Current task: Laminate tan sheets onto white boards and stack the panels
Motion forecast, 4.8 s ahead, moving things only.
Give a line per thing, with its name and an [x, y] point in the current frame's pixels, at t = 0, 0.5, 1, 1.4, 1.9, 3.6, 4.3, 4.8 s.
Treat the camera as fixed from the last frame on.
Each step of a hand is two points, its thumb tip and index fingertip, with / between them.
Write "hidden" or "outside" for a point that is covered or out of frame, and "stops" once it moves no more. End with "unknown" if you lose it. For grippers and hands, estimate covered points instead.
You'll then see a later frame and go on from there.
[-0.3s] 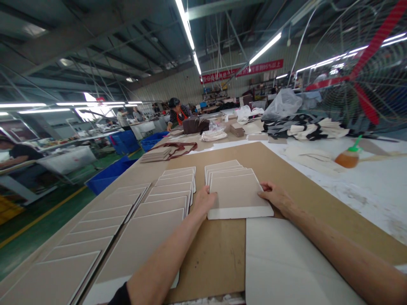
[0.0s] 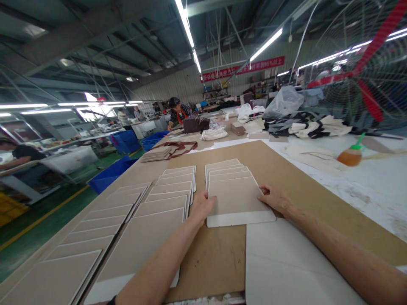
white board: [289, 264] [289, 264] [315, 271] outside [347, 262] stops
left hand: [215, 194]/[212, 195] [219, 204]/[213, 197] [272, 288]/[270, 253] outside/[326, 273] [316, 295]/[321, 260] unknown
right hand: [260, 197]/[256, 193] [267, 195]/[267, 194] [370, 285]/[363, 266] outside outside outside outside unknown

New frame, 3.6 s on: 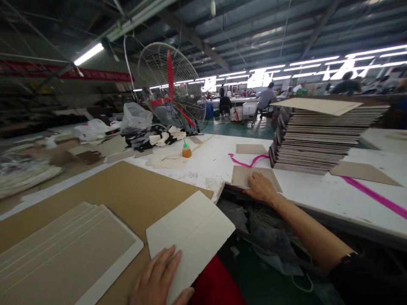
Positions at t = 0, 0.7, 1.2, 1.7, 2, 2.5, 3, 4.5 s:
tan sheet: [256, 178] [256, 179] [233, 204] [188, 253] [196, 264] [193, 237] [190, 231] [188, 236]
right hand: [244, 189]/[249, 182] [249, 179]/[251, 182] unknown

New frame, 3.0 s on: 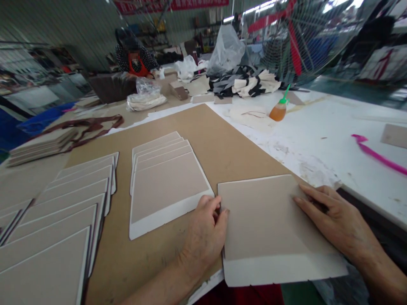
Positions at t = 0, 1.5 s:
left hand: [224, 211]/[228, 208] [227, 208]/[225, 199]

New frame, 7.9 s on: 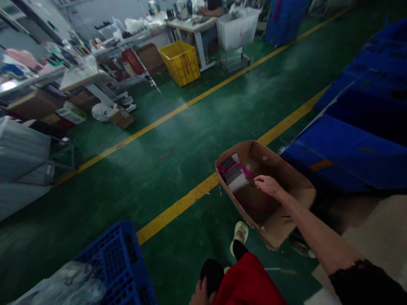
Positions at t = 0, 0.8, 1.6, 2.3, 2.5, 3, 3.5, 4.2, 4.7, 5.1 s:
small stack of white boards: [238, 180] [241, 168] [241, 168] [258, 144] [276, 150] [295, 221] outside outside hidden hidden
left hand: [219, 295]/[213, 282] [210, 196]/[208, 195] [216, 173]/[220, 174] [229, 172]/[229, 171] [236, 171]/[235, 171] [290, 200]/[285, 201] unknown
right hand: [252, 181]/[254, 182] [235, 156]/[237, 155] [234, 153]/[235, 153] [264, 136]/[267, 136] [292, 144]/[295, 149] outside unknown

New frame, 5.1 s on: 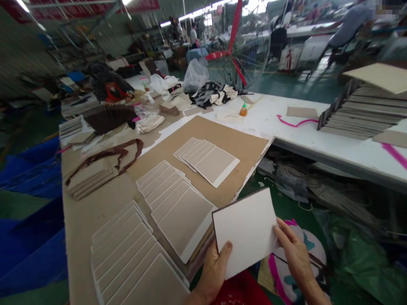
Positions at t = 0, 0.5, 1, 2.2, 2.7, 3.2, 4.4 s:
small stack of white boards: [245, 231] [253, 193] [258, 155] hidden hidden hidden [265, 157]
tan sheet: [380, 76] [380, 76] [380, 76] [380, 76] [380, 76] [393, 73] [265, 145]
left hand: [228, 241]/[229, 234] [238, 190]/[239, 191] [249, 156]/[238, 156] unknown
right hand: [275, 226]/[275, 219] [278, 179]/[279, 179] [272, 140]/[271, 141] [299, 145]/[297, 139] [356, 145]/[351, 142] [376, 84]/[374, 82] [282, 149]/[278, 154]

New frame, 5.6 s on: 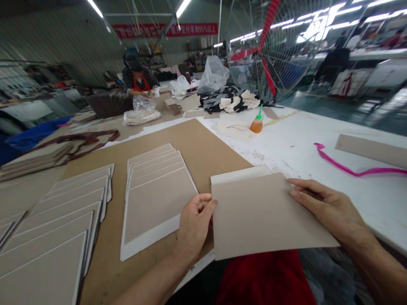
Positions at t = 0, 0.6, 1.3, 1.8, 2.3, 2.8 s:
tan sheet: [264, 215] [258, 202] [254, 205] [249, 208] [250, 208] [245, 205]
left hand: [216, 200]/[214, 199] [214, 193]/[218, 191] [213, 191]/[217, 188] [214, 191]/[215, 188] [215, 192]/[216, 187] [214, 194]/[215, 184]
right hand: [290, 190]/[288, 183] [272, 178]/[274, 174] [269, 178]/[270, 175] [270, 178]/[268, 174] [270, 178]/[269, 175] [270, 178]/[261, 174]

